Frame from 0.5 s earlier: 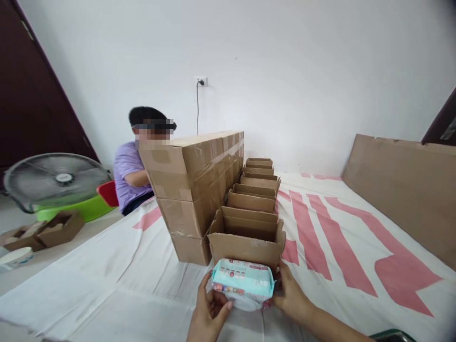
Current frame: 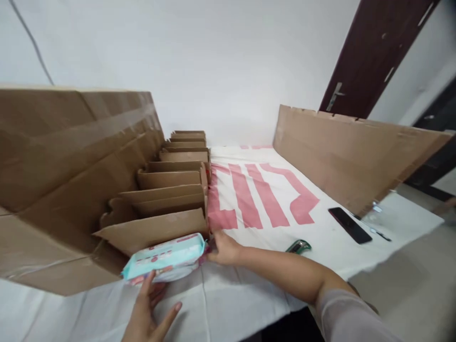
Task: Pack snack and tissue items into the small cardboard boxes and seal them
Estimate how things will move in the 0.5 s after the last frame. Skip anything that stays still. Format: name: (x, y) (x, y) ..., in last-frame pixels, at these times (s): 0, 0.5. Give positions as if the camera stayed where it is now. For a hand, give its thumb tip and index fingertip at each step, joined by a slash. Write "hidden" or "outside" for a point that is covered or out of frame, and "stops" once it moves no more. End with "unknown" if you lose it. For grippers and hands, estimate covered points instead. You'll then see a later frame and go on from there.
right hand: (204, 263)/(202, 235) (310, 244)/(306, 245)

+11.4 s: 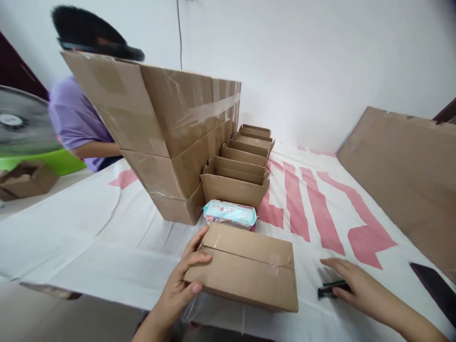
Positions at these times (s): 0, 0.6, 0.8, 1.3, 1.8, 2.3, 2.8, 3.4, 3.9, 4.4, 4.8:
green utility knife: (336, 289) (312, 233) (267, 231) (254, 229) (285, 237) (319, 247) (334, 248) (333, 247) (323, 277) (321, 281) (321, 281)
small taped cardboard box: (246, 267) (255, 273) (253, 273) (247, 274) (250, 273) (252, 269) stops
left hand: (198, 284)/(209, 261) (207, 288)/(216, 263) (207, 289)/(215, 264) (206, 292)/(216, 265) (207, 290)/(216, 264) (208, 287)/(216, 263) stops
right hand: (338, 285)/(321, 263) (322, 241)/(305, 230) (274, 238)/(253, 232) (242, 246)/(225, 238) (269, 256)/(250, 244) (314, 261)/(283, 250) (329, 262)/(297, 251) (332, 260)/(299, 252) (337, 276)/(317, 271) (321, 261)/(308, 255) (292, 278)/(268, 272)

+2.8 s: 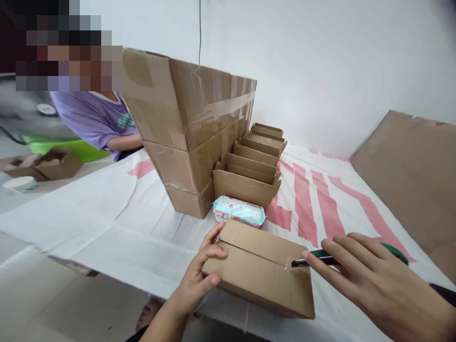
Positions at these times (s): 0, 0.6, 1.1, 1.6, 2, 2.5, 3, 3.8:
green utility knife: (349, 256) (346, 256) (330, 286) (327, 289) stops
right hand: (344, 271)/(309, 256) (348, 269)/(310, 257) (347, 287)/(325, 278) (331, 268)/(317, 261) (302, 282)/(277, 273) (305, 284)/(280, 273) (306, 277)/(285, 271) (300, 286)/(293, 265)

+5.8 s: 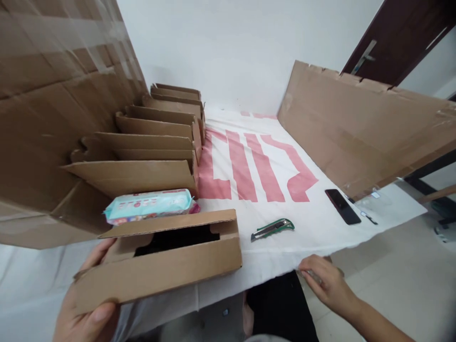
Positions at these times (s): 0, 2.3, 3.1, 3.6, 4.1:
small taped cardboard box: (164, 260) (190, 271) (194, 277) (189, 272) (188, 267)
green and white drink carton: hidden (158, 280) (158, 280) (167, 263) hidden
left hand: (118, 288)/(112, 237) outside/(86, 332) outside/(87, 339) (87, 339)/(85, 337) outside/(87, 336)

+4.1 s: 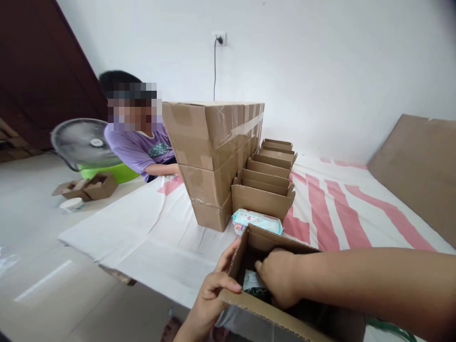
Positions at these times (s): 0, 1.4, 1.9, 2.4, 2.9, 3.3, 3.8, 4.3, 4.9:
small taped cardboard box: (285, 290) (279, 266) (279, 266) (279, 266) (279, 266) (279, 266) (279, 266) (279, 266) (256, 252)
green and white drink carton: hidden (339, 231) (289, 176) (282, 176) (283, 178) (297, 180) (343, 300) (269, 314) (241, 293)
left hand: (232, 296)/(235, 294) (243, 233)/(240, 203) (295, 176)/(282, 161) (287, 178)/(277, 166) (286, 184)/(277, 169) (293, 191)/(294, 169) outside/(360, 311) (260, 335)/(266, 304) (229, 307)/(225, 277)

